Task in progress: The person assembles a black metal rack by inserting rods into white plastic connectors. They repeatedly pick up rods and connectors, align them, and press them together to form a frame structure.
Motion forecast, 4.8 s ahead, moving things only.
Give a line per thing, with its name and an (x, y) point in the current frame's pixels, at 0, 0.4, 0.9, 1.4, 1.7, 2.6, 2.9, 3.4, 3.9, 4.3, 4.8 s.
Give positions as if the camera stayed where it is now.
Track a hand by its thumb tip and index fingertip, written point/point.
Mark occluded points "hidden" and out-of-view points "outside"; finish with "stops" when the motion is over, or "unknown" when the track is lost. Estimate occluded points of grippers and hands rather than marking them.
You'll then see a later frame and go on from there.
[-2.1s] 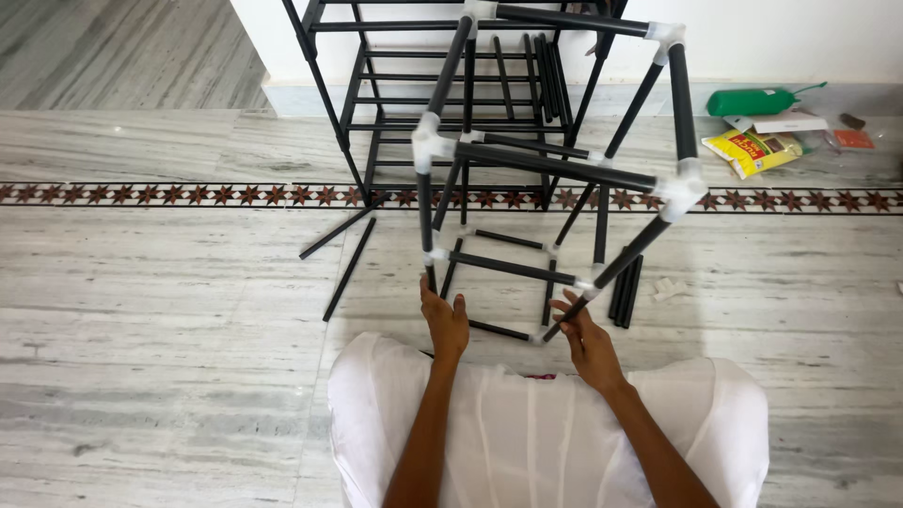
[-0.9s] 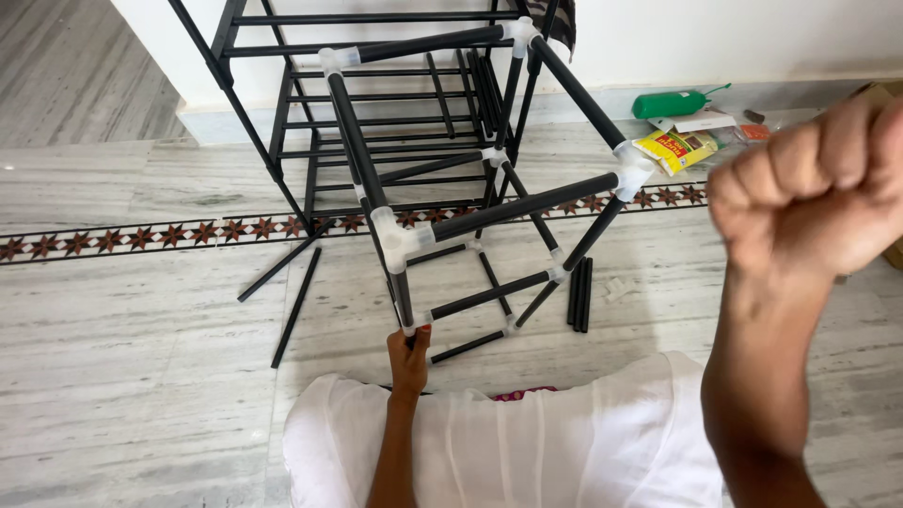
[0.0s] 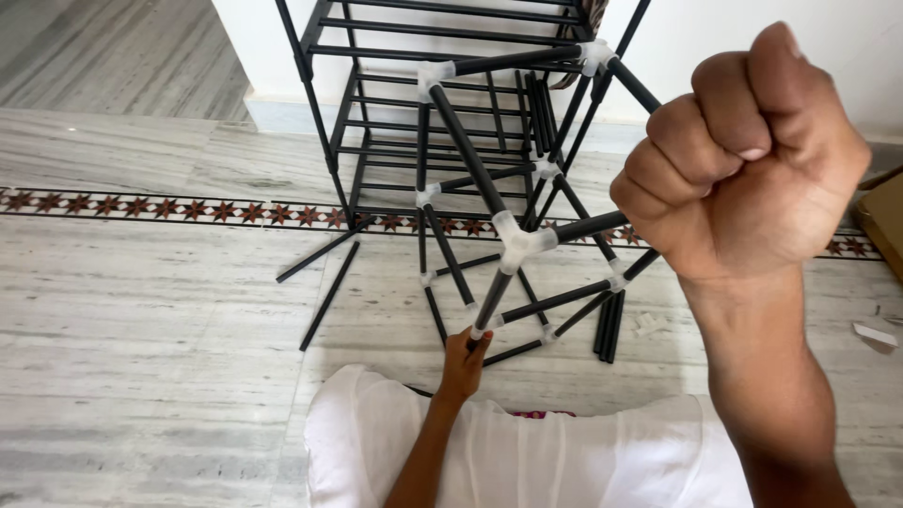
black rod frame with white connectors: (515, 205) (517, 208) (512, 203) (510, 192) (501, 193) (471, 210) (488, 225) (538, 250) (520, 236) (531, 213) (521, 225)
short black rod: (602, 322) (602, 322) (602, 322) (602, 322) (602, 322) (602, 322) (612, 315) (602, 317) (593, 320) (587, 301) (589, 296)
left hand: (489, 330)/(484, 344) (492, 328)/(485, 341) (447, 315)/(401, 304) (452, 317)/(446, 305) (451, 319)/(451, 311) (419, 328)/(418, 321) (443, 336)/(451, 337) (488, 370)/(500, 349) (498, 392)/(503, 354) (533, 370)/(531, 338) (486, 337)/(492, 330)
right hand: (768, 32)/(758, 150) (615, 110)/(619, 175) (596, 223)/(642, 223) (804, 85)/(762, 170) (675, 30)/(694, 95) (613, 320)/(616, 323) (594, 345)/(603, 345) (599, 352)/(600, 344) (577, 349)/(583, 339) (574, 327)/(586, 303) (566, 320)/(562, 318)

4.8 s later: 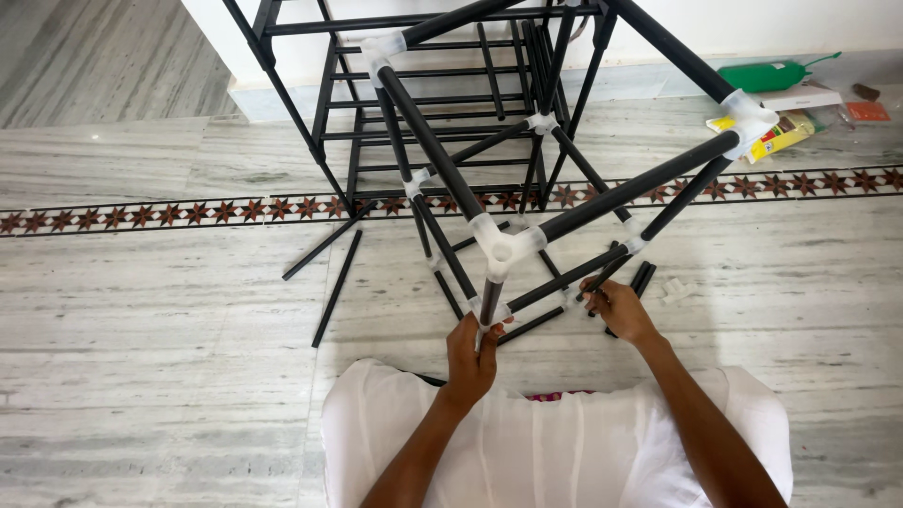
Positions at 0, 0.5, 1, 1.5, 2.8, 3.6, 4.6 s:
black rod frame with white connectors: (529, 198) (516, 203) (495, 191) (504, 182) (483, 210) (500, 275) (539, 246)
white plastic corner connector: hidden (485, 349) (471, 370) (453, 363) (526, 402) (605, 366) (669, 314)
left hand: (495, 325)/(501, 318) (465, 312)/(463, 291) (453, 298)/(451, 288) (442, 293)/(444, 290) (492, 336)/(501, 335) (534, 349)/(530, 352) (557, 306)/(543, 295)
right hand: (586, 293)/(582, 290) (584, 291)/(584, 286) (585, 297)/(583, 302) (570, 314)/(570, 312) (634, 281)/(632, 266) (613, 207)/(598, 191) (678, 298)/(680, 277)

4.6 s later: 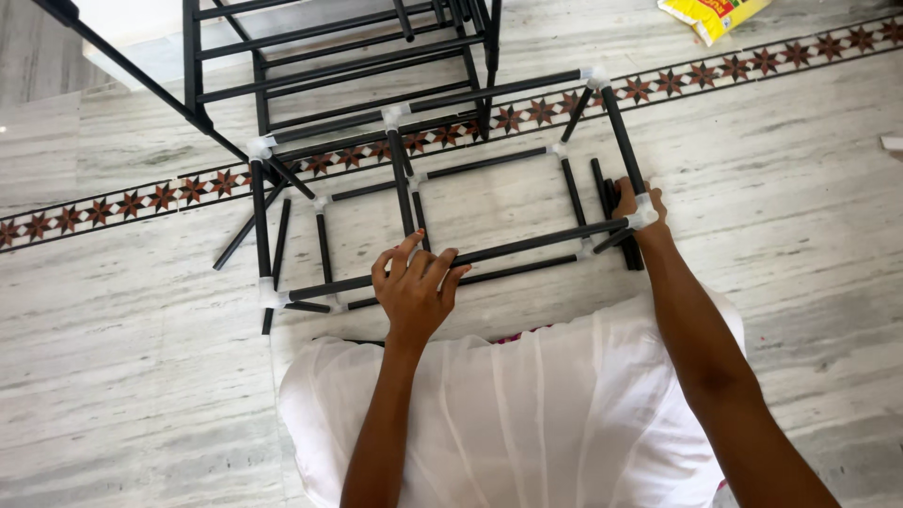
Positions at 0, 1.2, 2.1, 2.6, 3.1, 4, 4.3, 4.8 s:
black rod frame with white connectors: (437, 198) (429, 205) (429, 206) (469, 188) (473, 187) (470, 187) (444, 180) (424, 186)
long black rod: (278, 261) (278, 261) (278, 261) (278, 261) (293, 251) (248, 270) (238, 275) (155, 365)
long black rod: (248, 226) (248, 226) (248, 226) (248, 226) (248, 226) (267, 234) (247, 227) (63, 351)
white plastic corner connector: (584, 248) (547, 262) (538, 271) (567, 271) (571, 270) (564, 269) (546, 267) (541, 276)
left hand: (468, 260)/(452, 252) (263, 278)/(269, 269) (236, 306)/(239, 277) (282, 276)/(240, 266) (295, 266)/(277, 267) (256, 263)/(241, 263) (253, 260)/(233, 269) (146, 352)/(165, 330)
right hand: (618, 209)/(620, 186) (620, 177)/(621, 178) (679, 182)/(663, 202) (685, 188)/(672, 191) (663, 199)/(652, 201) (670, 187)/(650, 187) (611, 179)/(610, 169) (592, 183)/(592, 171)

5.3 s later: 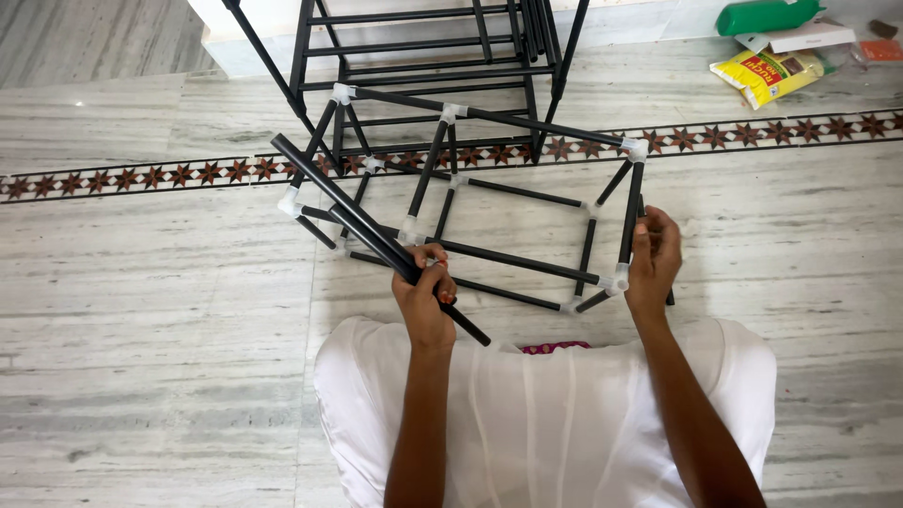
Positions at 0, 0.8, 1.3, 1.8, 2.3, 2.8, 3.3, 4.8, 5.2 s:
black rod frame with white connectors: (473, 198) (474, 190) (520, 206) (547, 238) (480, 135) (490, 125) (475, 125) (492, 165) (531, 191)
long black rod: (409, 274) (702, 236) (781, 216) (732, 210) (674, 218) (602, 235) (581, 224) (587, 249) (587, 249)
long black rod: (360, 219) (710, 194) (819, 178) (762, 162) (676, 171) (592, 227) (563, 218) (580, 290) (580, 290)
white plastic corner connector: (570, 308) (587, 298) (661, 350) (651, 445) (576, 104) (595, 121) (418, 135) (568, 211) (659, 280)
left hand: (439, 270)/(424, 267) (556, 271)/(533, 243) (509, 279)/(494, 273) (368, 269)/(369, 242) (410, 190)/(376, 184) (568, 274)/(543, 251) (457, 267)/(451, 245) (522, 317)/(524, 326) (563, 361)/(557, 362)
right hand: (638, 225)/(644, 211) (655, 248)/(653, 247) (738, 220)/(717, 234) (685, 225)/(675, 230) (643, 228)/(638, 233) (595, 261)/(611, 252) (591, 263)/(613, 244) (758, 9)/(743, 33) (802, 25)/(764, 63)

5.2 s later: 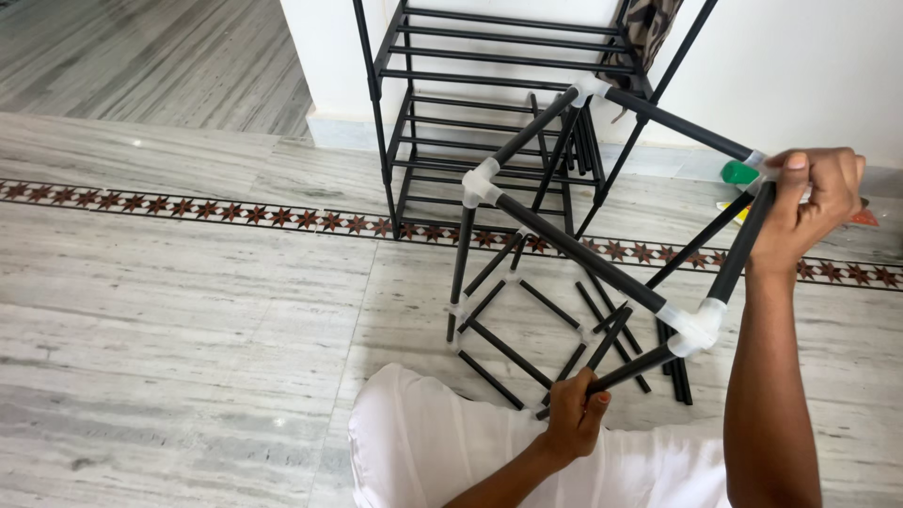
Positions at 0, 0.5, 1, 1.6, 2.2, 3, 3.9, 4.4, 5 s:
black rod frame with white connectors: (593, 247) (629, 263) (557, 232) (576, 222) (574, 223) (575, 227) (576, 223) (580, 221) (588, 224)
white plastic corner connector: (694, 327) (753, 381) (634, 276) (625, 262) (639, 274) (649, 262) (651, 252) (649, 247) (666, 240)
left hand: (606, 393)/(592, 403) (630, 413)/(611, 417) (587, 364)/(580, 375) (637, 309)/(616, 265) (650, 305)/(651, 291) (659, 296)/(662, 276) (604, 232)/(611, 217) (634, 231)/(621, 208) (606, 216)/(585, 218)
right hand: (799, 158)/(771, 181) (872, 192)/(834, 220) (766, 222)/(733, 221) (584, 256)/(629, 264) (597, 277)/(648, 276) (607, 260)/(652, 265) (622, 268)/(636, 237) (630, 265)/(658, 243) (645, 260)/(679, 242)

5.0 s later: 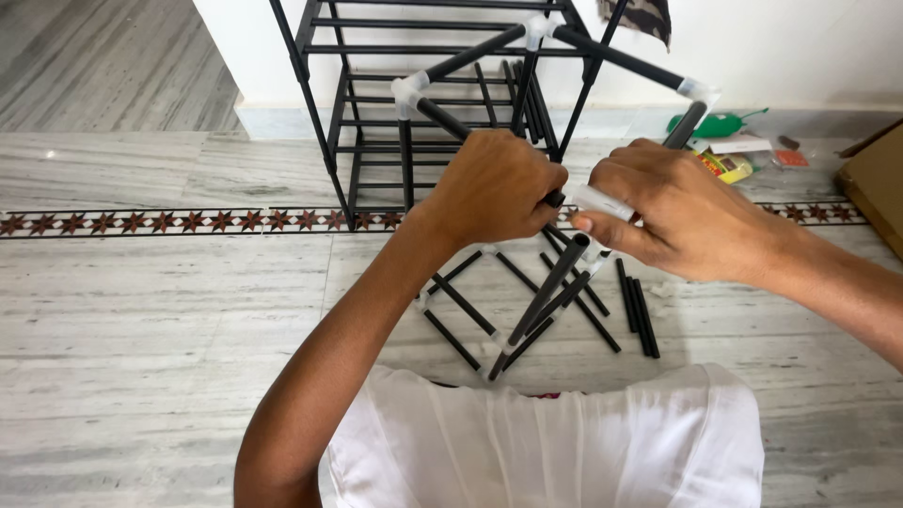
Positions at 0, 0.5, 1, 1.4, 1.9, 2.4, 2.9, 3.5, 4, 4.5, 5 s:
black rod frame with white connectors: (529, 198) (532, 191) (544, 189) (549, 187) (532, 192) (531, 191) (522, 191) (522, 191) (522, 191) (522, 191) (514, 180)
white plastic corner connector: (604, 206) (582, 223) (591, 205) (581, 209) (567, 217) (440, 261) (504, 327) (531, 320) (518, 300) (553, 216) (546, 222)
left hand: (546, 188)/(526, 192) (616, 248)/(595, 180) (607, 215)/(560, 214) (593, 220)/(538, 211) (564, 216)/(515, 225) (456, 283)/(443, 252) (518, 338)/(505, 308) (518, 338)/(510, 323) (510, 322)/(499, 312) (511, 292)/(490, 260) (510, 291)/(511, 266)
right hand: (585, 228)/(616, 208) (617, 218)/(589, 189) (600, 191)/(601, 188) (587, 206)/(595, 192) (567, 215)/(586, 202) (588, 237)/(598, 205) (524, 351)/(521, 307) (532, 339)/(539, 304) (515, 334)/(524, 296) (566, 218)/(582, 217) (571, 218)/(554, 204)

